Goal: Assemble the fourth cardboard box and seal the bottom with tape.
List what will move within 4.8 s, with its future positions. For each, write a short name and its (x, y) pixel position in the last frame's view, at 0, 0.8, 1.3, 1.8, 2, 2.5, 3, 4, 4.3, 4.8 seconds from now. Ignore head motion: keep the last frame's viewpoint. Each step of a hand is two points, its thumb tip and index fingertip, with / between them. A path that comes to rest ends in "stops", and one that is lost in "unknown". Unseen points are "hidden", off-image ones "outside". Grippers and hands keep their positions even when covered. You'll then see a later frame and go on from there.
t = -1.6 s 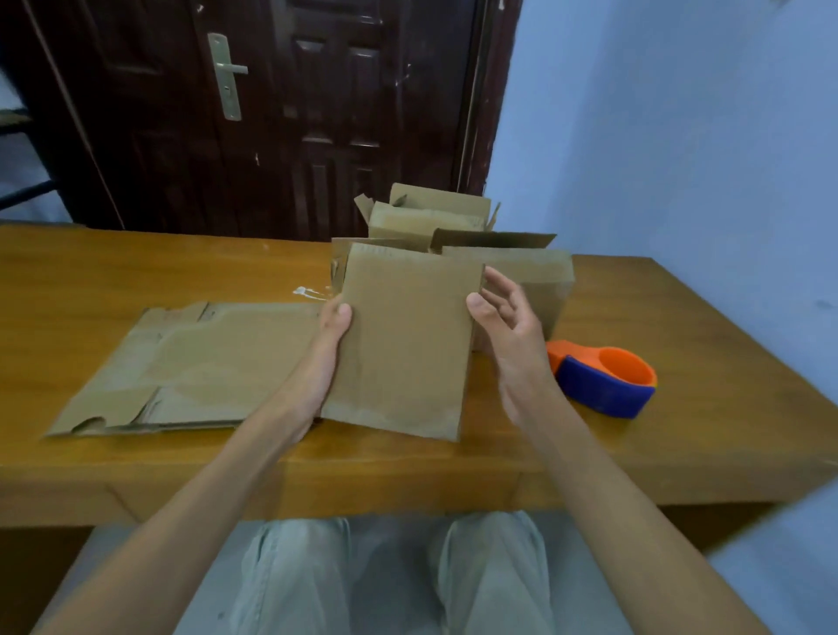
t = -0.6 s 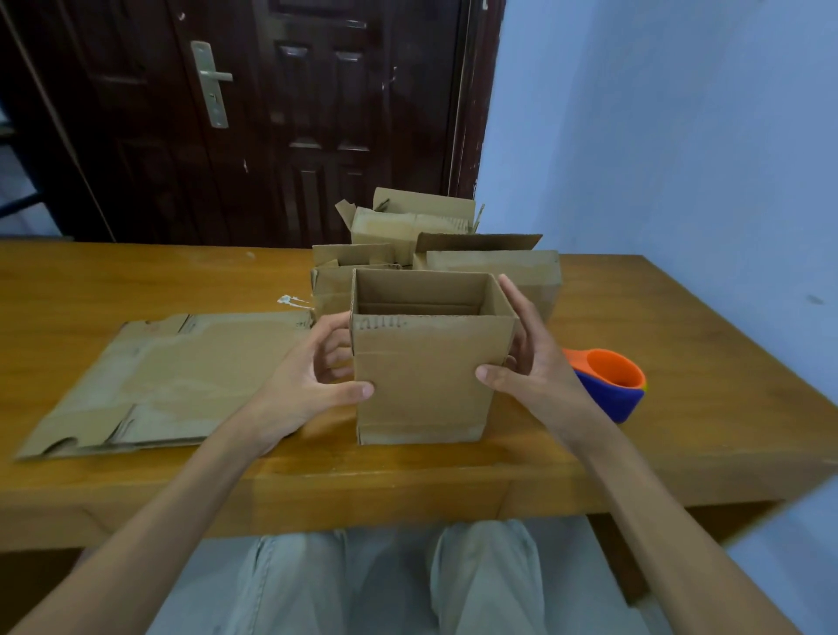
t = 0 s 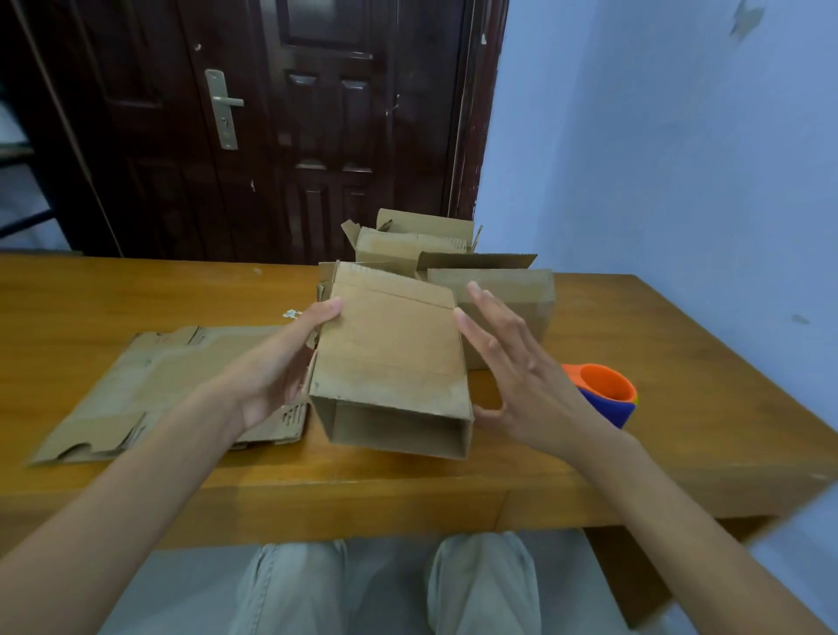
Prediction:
small brown cardboard box: (394, 360) (435, 354) (421, 371) (425, 368) (422, 374) (427, 352) (428, 381) stops
left hand: (344, 304)/(362, 330) (351, 326)/(360, 295) (403, 395)/(380, 313) (402, 396)/(372, 333) (402, 404)/(371, 340) (401, 398)/(373, 314) (397, 437)/(373, 358) (414, 381)/(369, 289) (396, 354)/(392, 332) (397, 349)/(394, 299)
right hand: (458, 407)/(464, 303) (481, 383)/(472, 328) (467, 386)/(465, 333) (457, 397)/(459, 348) (458, 405)/(457, 352) (451, 402)/(461, 336) (459, 445)/(463, 371) (446, 397)/(471, 323) (447, 394)/(469, 320) (464, 340)/(459, 305)

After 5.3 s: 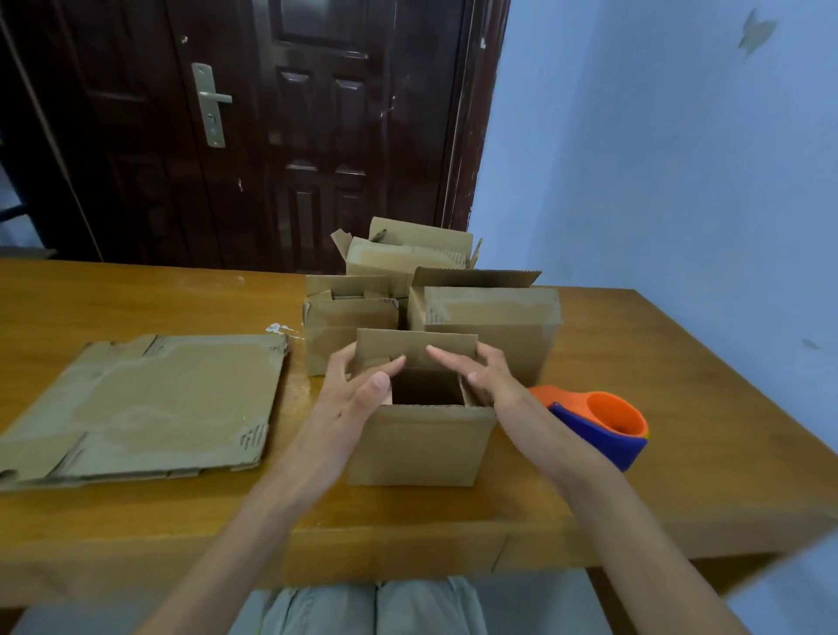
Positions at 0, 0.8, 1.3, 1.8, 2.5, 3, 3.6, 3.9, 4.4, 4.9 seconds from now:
small brown cardboard box: (419, 416) (421, 419) (419, 418) (419, 423) (414, 423) (420, 424) (431, 424) (430, 432) (433, 442) (444, 439)
left hand: (397, 363)/(409, 354) (383, 400)/(409, 371) (373, 375)/(366, 341) (369, 384)/(381, 389) (369, 385)/(381, 378) (381, 383)/(388, 380) (524, 399)/(499, 383) (524, 402)/(500, 386) (499, 441)/(522, 396) (512, 439)/(516, 405)
right hand: (430, 378)/(450, 350) (521, 375)/(440, 364) (470, 387)/(491, 341) (469, 381)/(457, 390) (433, 383)/(435, 357) (438, 380)/(435, 361) (485, 435)/(484, 418) (472, 456)/(478, 431) (476, 450)/(479, 420) (513, 436)/(505, 413)

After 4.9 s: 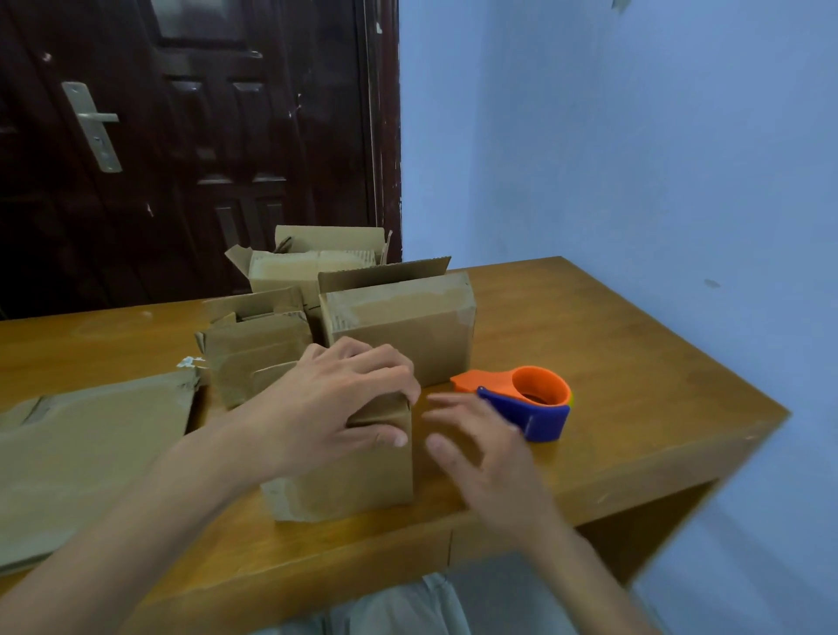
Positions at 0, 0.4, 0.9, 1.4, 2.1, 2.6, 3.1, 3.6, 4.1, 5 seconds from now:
small brown cardboard box: (346, 456) (345, 454) (347, 455) (346, 460) (345, 456) (339, 446) (337, 437) (342, 439) (341, 442) (348, 443)
orange and blue tape dispenser: (524, 401) (493, 396) (477, 391) (485, 409) (459, 407) (453, 386) (445, 377) stops
left hand: (416, 441)/(420, 403) (425, 420)/(413, 399) (419, 415)/(402, 313) (417, 411)/(397, 305) (419, 422)/(392, 293) (401, 398)/(381, 338) (367, 334)/(367, 346) (369, 362)/(372, 343) (368, 342)/(369, 343) (367, 365)/(363, 346)
right hand: (427, 434)/(423, 410) (477, 411)/(486, 361) (480, 367)/(441, 379) (510, 386)/(459, 383) (464, 376)/(429, 390) (448, 361)/(421, 389) (433, 358)/(408, 369) (433, 358)/(405, 366) (434, 361)/(405, 366) (443, 350)/(413, 375)

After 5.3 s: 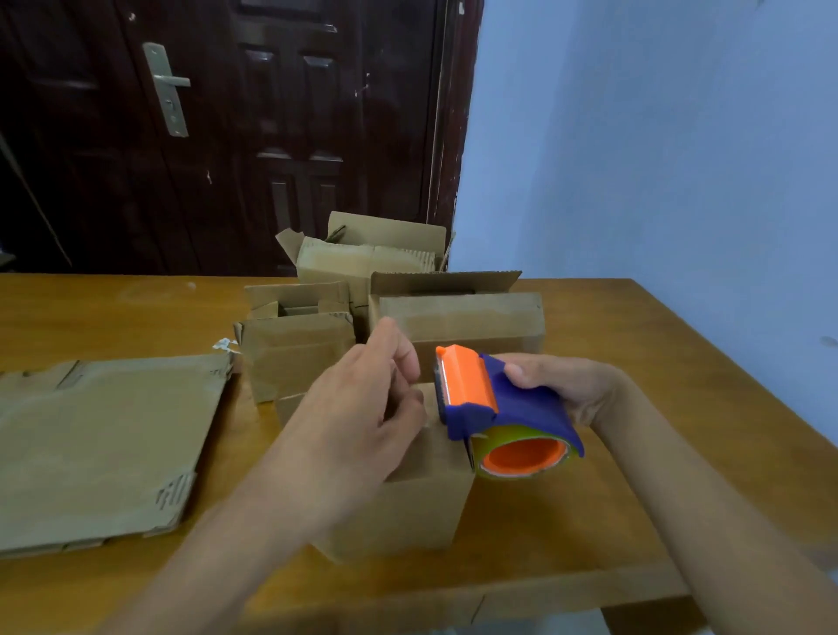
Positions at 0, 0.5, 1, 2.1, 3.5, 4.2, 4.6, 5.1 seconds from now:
small brown cardboard box: (399, 478) (416, 462) (421, 464) (421, 469) (407, 459) stops
orange and blue tape dispenser: (508, 411) (505, 416) (505, 411) (504, 411) (503, 419) (529, 412) (510, 435) (518, 421)
left hand: (419, 393)/(425, 378) (437, 396)/(440, 371) (438, 412)/(443, 375) (438, 428)/(428, 400) (461, 455)/(429, 436) (451, 462)/(429, 425) stops
right hand: (496, 364)/(449, 387) (510, 371)/(454, 377) (502, 359)/(445, 375) (502, 370)/(450, 396) (518, 378)/(452, 381) (513, 376)/(479, 410) (503, 380)/(468, 376) (499, 434)/(470, 350)

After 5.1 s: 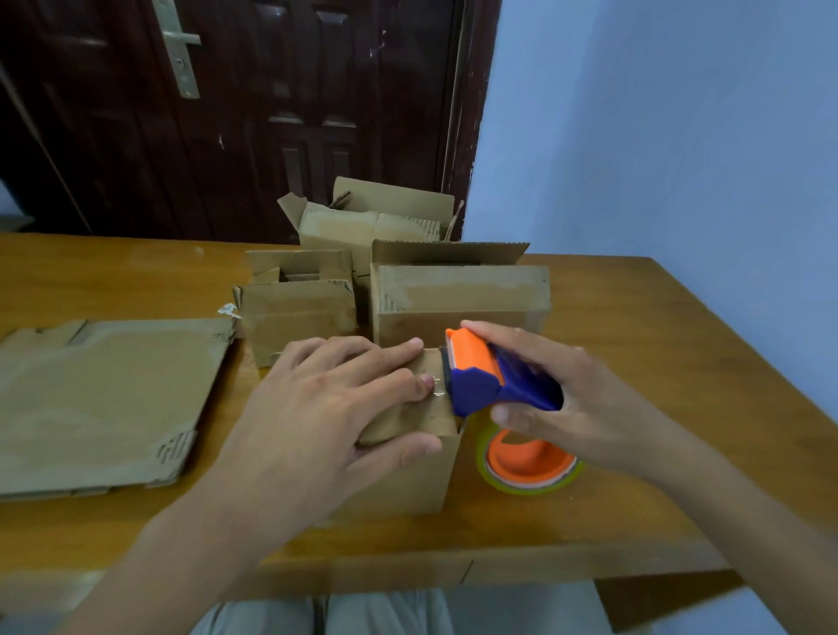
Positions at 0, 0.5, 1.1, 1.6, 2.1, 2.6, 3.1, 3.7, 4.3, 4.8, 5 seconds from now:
small brown cardboard box: (390, 428) (392, 433) (393, 432) (388, 431) (394, 438) (419, 439) (388, 471) (393, 485) (405, 490) stops
orange and blue tape dispenser: (511, 399) (525, 388) (503, 388) (503, 392) (565, 378) (581, 378) (589, 375) (578, 405) (585, 411) (555, 427) (526, 430)
left hand: (440, 432)/(423, 396) (445, 430)/(426, 395) (464, 436)/(429, 399) (462, 442)/(426, 393) (457, 441)/(432, 401) (500, 439)/(446, 391) (501, 426)/(478, 366) (494, 408)/(469, 382) (495, 409)/(467, 385) (496, 429)/(464, 392) (519, 439)/(490, 358)
right hand: (489, 412)/(466, 325) (500, 412)/(460, 312) (455, 427)/(467, 336) (459, 431)/(474, 339) (529, 423)/(497, 320) (551, 415)/(513, 312) (563, 409)/(515, 304) (549, 435)/(513, 336) (567, 446)/(524, 343) (532, 460)/(504, 355) (503, 467)/(479, 359)

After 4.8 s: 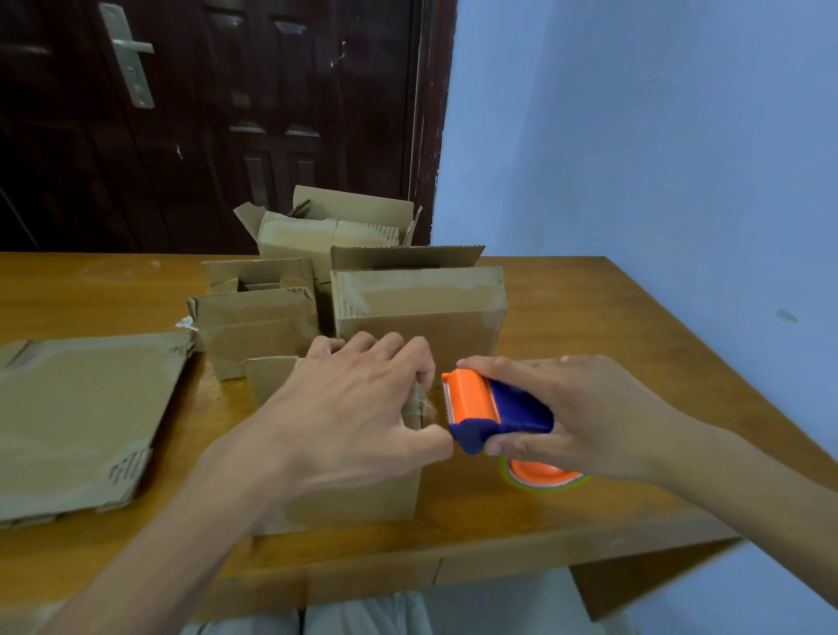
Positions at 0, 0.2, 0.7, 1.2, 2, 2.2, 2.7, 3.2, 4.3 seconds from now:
small brown cardboard box: (356, 492) (358, 491) (370, 449) (379, 444) (322, 419) (304, 416) (292, 462) (299, 451) (329, 448)
orange and blue tape dispenser: (508, 419) (482, 424) (470, 422) (471, 422) (449, 339) (381, 333) (287, 379) (287, 371) (279, 384)
left hand: (449, 424)/(422, 392) (469, 432)/(446, 357) (388, 457)/(392, 380) (414, 461)/(392, 366) (356, 373)/(344, 236) (298, 395)/(253, 264) (291, 495)/(205, 357) (285, 509)/(206, 346) (302, 519)/(246, 376)
right hand: (486, 452)/(459, 353) (460, 462)/(437, 359) (446, 450)/(429, 353) (442, 441)/(431, 353) (400, 350)/(395, 252) (314, 357)/(306, 238) (211, 414)/(204, 313) (212, 412)/(212, 324) (208, 426)/(187, 330)

